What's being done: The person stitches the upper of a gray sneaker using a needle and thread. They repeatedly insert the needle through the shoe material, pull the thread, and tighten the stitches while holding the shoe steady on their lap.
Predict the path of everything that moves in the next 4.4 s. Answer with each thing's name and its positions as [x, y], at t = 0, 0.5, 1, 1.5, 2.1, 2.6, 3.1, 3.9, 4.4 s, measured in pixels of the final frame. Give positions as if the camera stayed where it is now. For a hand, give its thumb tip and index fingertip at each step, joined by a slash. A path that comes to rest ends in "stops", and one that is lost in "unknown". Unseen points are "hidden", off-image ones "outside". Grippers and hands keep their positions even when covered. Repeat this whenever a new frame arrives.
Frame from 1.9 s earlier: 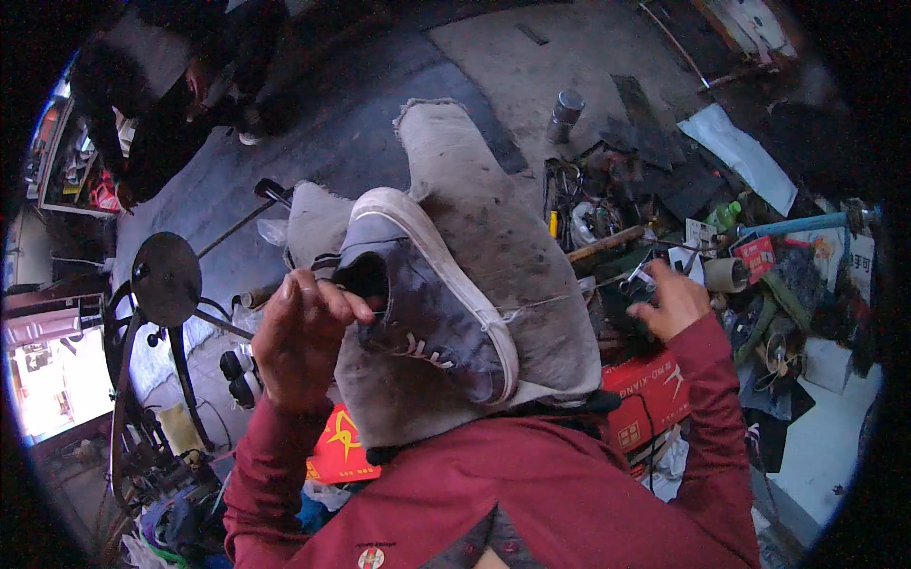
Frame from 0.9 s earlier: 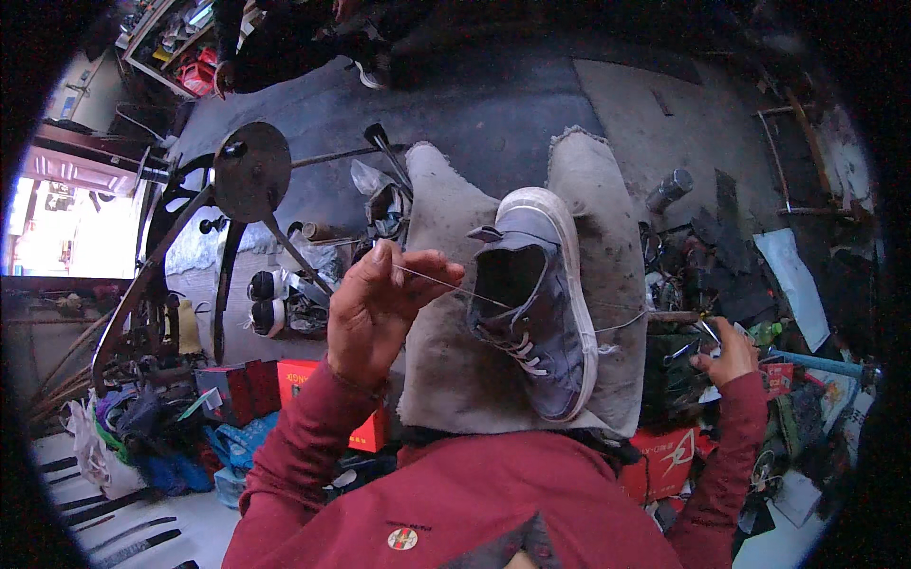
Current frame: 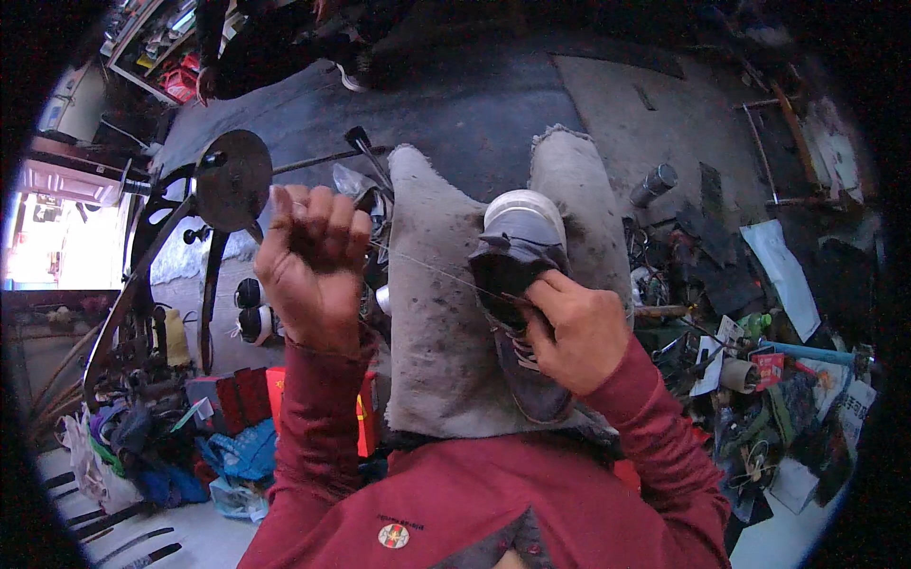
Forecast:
gray sneaker with white sole: [524, 302] [527, 303] [525, 300] [517, 275] [496, 312] [488, 309] [496, 310] [503, 308] [513, 305]
metal-handled stitching awl: hidden hidden hidden [672, 345] [672, 345] [672, 345] [673, 341] [649, 346] [630, 340]
white sewing thread: [434, 269] [426, 264] [416, 262] [630, 324] stops
left hand: [267, 190]/[291, 223] [256, 185]/[274, 208] [468, 318]/[497, 291] [494, 332]/[495, 320] [473, 335]/[478, 319] [463, 322]/[469, 304] [458, 339]/[461, 323] [464, 336]/[475, 333] [475, 330]/[489, 316]
right hand: [537, 314]/[532, 301] [556, 337]/[549, 315] [541, 363]/[533, 349] [512, 367]/[518, 352] [651, 363]/[658, 355] [620, 449]/[627, 445] [647, 343]/[667, 339] [585, 371]/[591, 345] [566, 367]/[580, 326]

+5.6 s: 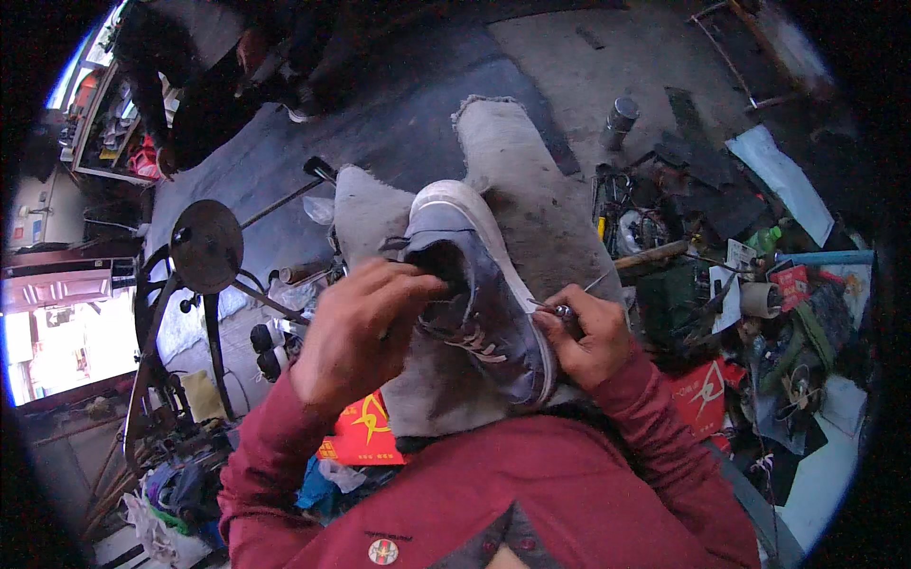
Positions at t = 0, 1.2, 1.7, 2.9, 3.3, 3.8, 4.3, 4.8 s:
left hand: [409, 310]/[428, 288] [403, 323]/[409, 305] [408, 327]/[411, 309] [405, 320]/[413, 294] [405, 317]/[404, 295] [396, 312]/[398, 294] [390, 305]/[406, 277] [450, 322]/[468, 309]

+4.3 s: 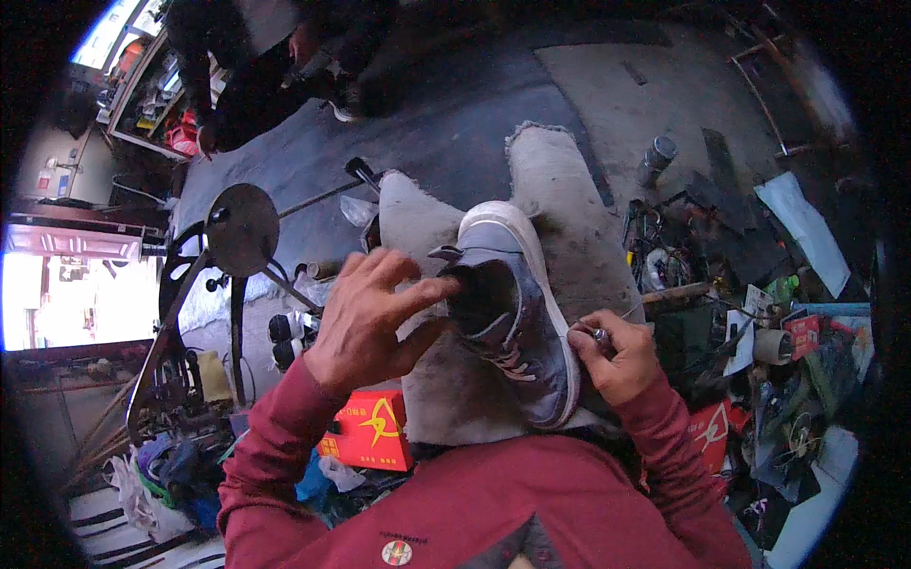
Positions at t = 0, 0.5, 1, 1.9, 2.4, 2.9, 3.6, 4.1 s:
metal-handled stitching awl: [595, 334] [587, 334] [595, 337] [607, 340] [625, 230] [340, 336] [589, 342] [614, 355]
white sewing thread: [631, 309] [631, 309] [627, 309] [421, 299] [283, 330] [240, 359] [468, 319] [641, 324]
left hand: [430, 312]/[450, 287] [484, 336]/[501, 326] [474, 347]/[487, 331] [333, 282]/[336, 283] [161, 307]/[180, 310] [148, 332]/[167, 330] [439, 332]/[433, 293] [509, 355]/[469, 341]
right hand: [576, 334]/[581, 329] [570, 337]/[576, 328] [572, 339]/[576, 332] [587, 342]/[589, 336] [577, 241]/[557, 218] [356, 341]/[346, 325] [578, 357]/[586, 336] [592, 357]/[598, 353]

